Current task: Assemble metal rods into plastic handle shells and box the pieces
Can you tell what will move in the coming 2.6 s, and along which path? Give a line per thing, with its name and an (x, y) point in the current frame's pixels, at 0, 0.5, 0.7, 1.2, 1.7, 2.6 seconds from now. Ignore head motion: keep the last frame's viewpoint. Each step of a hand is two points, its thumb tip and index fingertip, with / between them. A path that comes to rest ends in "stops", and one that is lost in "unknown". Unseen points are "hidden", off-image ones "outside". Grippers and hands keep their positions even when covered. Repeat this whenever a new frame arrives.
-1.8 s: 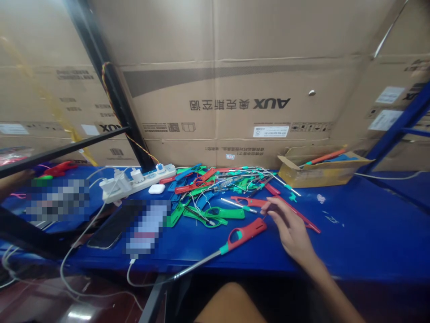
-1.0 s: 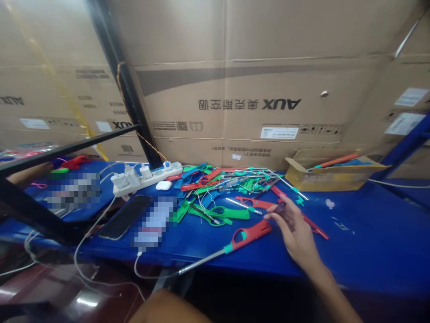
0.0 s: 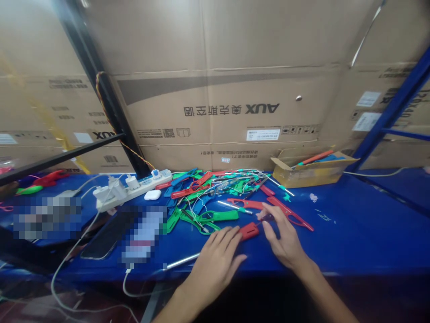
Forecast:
left hand: (245, 255)/(244, 232) (243, 255)/(248, 241) (243, 256)/(248, 241) (243, 255)/(248, 242) (242, 254)/(248, 243) (237, 253)/(248, 242)
right hand: (265, 224)/(261, 204) (272, 221)/(268, 210) (272, 220)/(268, 208) (272, 220)/(265, 212) stops

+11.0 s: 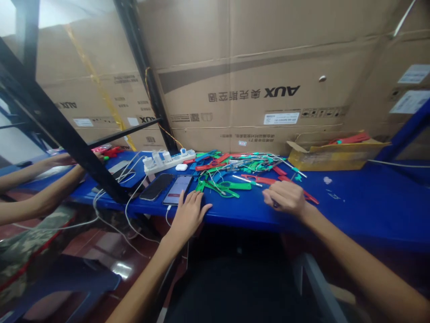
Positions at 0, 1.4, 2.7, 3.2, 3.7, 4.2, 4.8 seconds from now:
small dark screwdriver: (273, 202) hidden hidden hidden hidden hidden (290, 148)
green plastic handle shell: (200, 188) (246, 203) (248, 196) stops
left hand: (210, 203)/(206, 194) (223, 156)/(226, 158) (233, 160)/(237, 159) (240, 156)/(243, 152) (239, 157)/(241, 155) (239, 159)/(241, 158) (234, 151)/(235, 154)
right hand: (264, 191)/(267, 197) (256, 205)/(255, 201) (260, 161)/(254, 160) (265, 157)/(251, 150) (256, 162)/(243, 152) (253, 158)/(249, 153) (274, 148)/(265, 140)

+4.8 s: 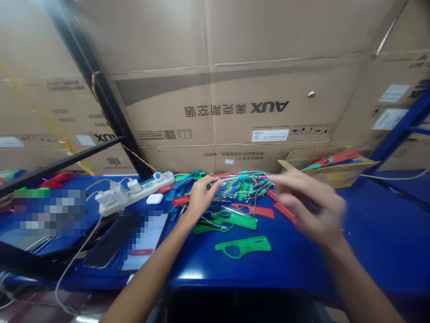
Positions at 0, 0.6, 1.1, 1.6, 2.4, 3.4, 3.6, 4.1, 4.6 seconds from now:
metal rod with teal collar and wires: hidden (230, 181) (236, 170) (253, 174) (277, 169) (276, 171) (276, 172) (269, 183) (265, 182)
left hand: (221, 180)/(222, 181) (225, 184)/(226, 184) (221, 177)/(224, 177) (234, 188)/(238, 183) (239, 192)/(242, 191) (235, 185)/(239, 185) stops

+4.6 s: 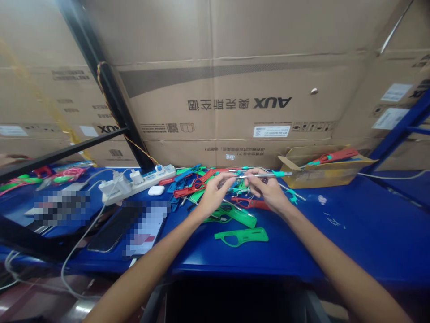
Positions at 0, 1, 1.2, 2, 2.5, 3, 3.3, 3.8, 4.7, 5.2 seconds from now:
green plastic handle shell: (243, 236) (243, 236) (243, 236) (243, 236) (242, 238) (240, 245) stops
metal rod with teal collar and wires: (265, 175) (262, 176) (262, 174) (227, 185) (202, 224) (204, 231) (205, 234) (210, 241) (205, 242) (205, 242)
left hand: (236, 179)/(238, 179) (238, 185)/(242, 181) (241, 188)/(245, 181) (249, 203)/(248, 180) (220, 227)/(218, 228) (221, 237)/(219, 237) (222, 240)/(220, 239) (226, 251)/(223, 247) (225, 246)/(221, 246) (221, 242)/(222, 240)
right hand: (248, 175)/(246, 176) (245, 178)/(242, 181) (246, 177)/(246, 185) (238, 192)/(251, 205) (255, 241)/(249, 235) (247, 245)/(242, 236) (247, 247)/(241, 237) (252, 245)/(249, 245) (251, 247)/(244, 243) (247, 247)/(247, 243)

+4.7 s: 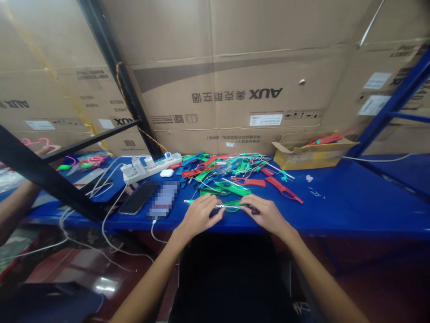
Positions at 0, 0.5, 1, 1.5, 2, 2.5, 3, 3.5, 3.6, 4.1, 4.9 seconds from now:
left hand: (224, 208)/(221, 209) (221, 206)/(222, 205) (223, 206)/(223, 204) (221, 206)/(224, 201) (220, 205)/(224, 202) (219, 208)/(221, 204) stops

